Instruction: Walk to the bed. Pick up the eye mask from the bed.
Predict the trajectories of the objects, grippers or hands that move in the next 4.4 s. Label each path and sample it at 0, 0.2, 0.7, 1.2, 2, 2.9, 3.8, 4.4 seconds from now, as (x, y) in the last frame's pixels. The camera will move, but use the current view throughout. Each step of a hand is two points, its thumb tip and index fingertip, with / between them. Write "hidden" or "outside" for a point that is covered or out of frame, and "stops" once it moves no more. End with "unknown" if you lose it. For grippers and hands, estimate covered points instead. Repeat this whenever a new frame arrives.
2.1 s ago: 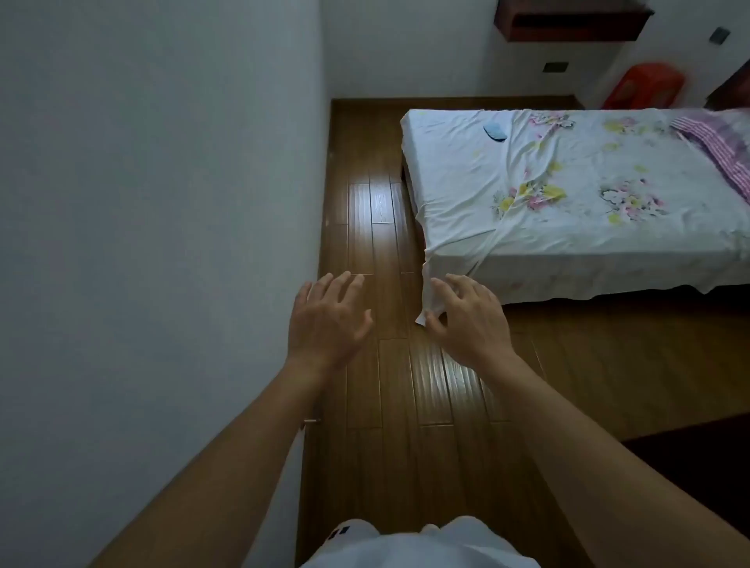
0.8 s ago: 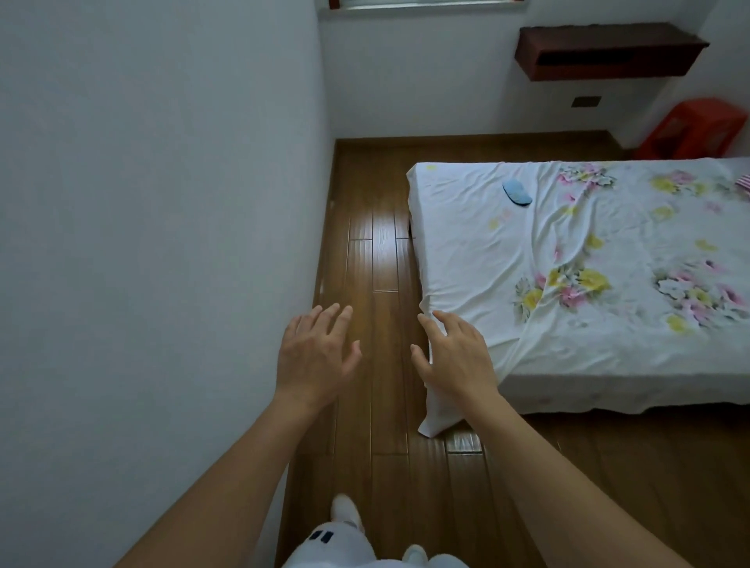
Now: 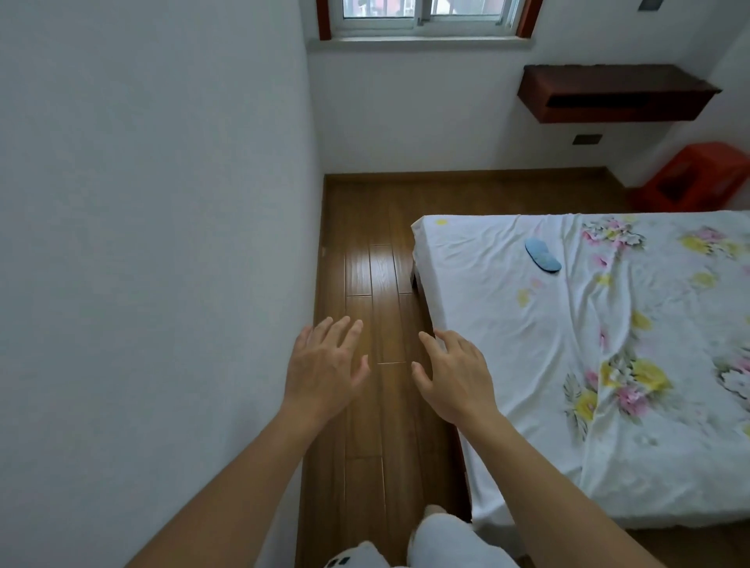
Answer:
left hand: (364, 358)/(355, 324) (365, 316)/(357, 290) (369, 213)/(362, 199) (382, 170)/(379, 160) (463, 140)/(474, 137) (536, 180)/(546, 179) (528, 251)/(541, 253) (542, 247)/(545, 250)
right hand: (414, 364)/(423, 336) (408, 323)/(416, 300) (400, 216)/(406, 204) (407, 183)/(414, 176) (481, 164)/(499, 164) (555, 210)/(570, 211) (532, 265)/(550, 262) (545, 263)/(552, 259)

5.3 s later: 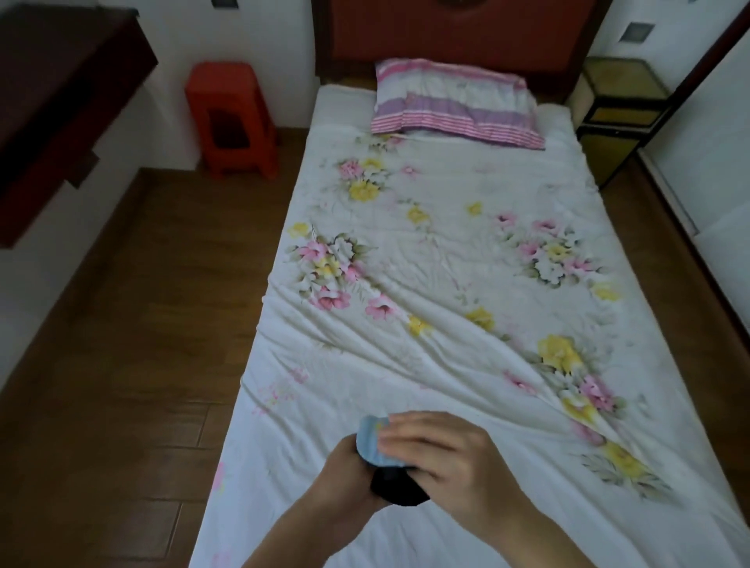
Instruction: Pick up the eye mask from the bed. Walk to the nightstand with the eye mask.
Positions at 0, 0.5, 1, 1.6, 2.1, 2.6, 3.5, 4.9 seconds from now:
light blue eye mask: (384, 454) (408, 497) (407, 491) outside outside outside hidden hidden
left hand: (402, 443)/(419, 444) (392, 461)/(429, 467) (426, 513)/(406, 458) outside/(469, 533) outside outside unknown
right hand: (401, 455)/(381, 444) (414, 551)/(387, 499) (486, 462)/(472, 428) (548, 539)/(518, 529) outside outside unknown

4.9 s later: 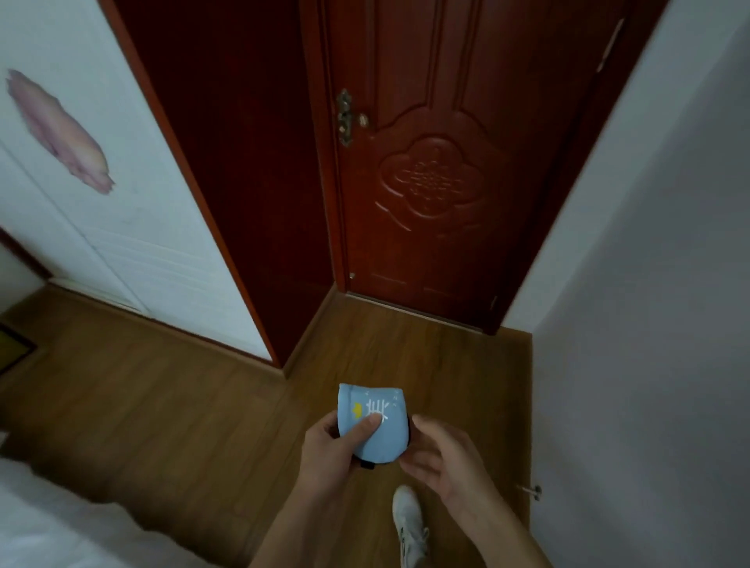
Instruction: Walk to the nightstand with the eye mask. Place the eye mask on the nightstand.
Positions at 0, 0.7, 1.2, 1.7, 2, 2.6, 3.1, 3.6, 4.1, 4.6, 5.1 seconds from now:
light blue eye mask: (374, 423) (250, 330) (68, 335) outside outside outside outside outside outside outside outside
left hand: (381, 425)/(374, 418) (256, 321)/(251, 332) (73, 325)/(76, 334) outside outside outside outside outside outside outside outside
right hand: (408, 420)/(401, 423) (281, 310)/(276, 316) (104, 311)/(98, 319) outside outside outside outside outside outside outside outside

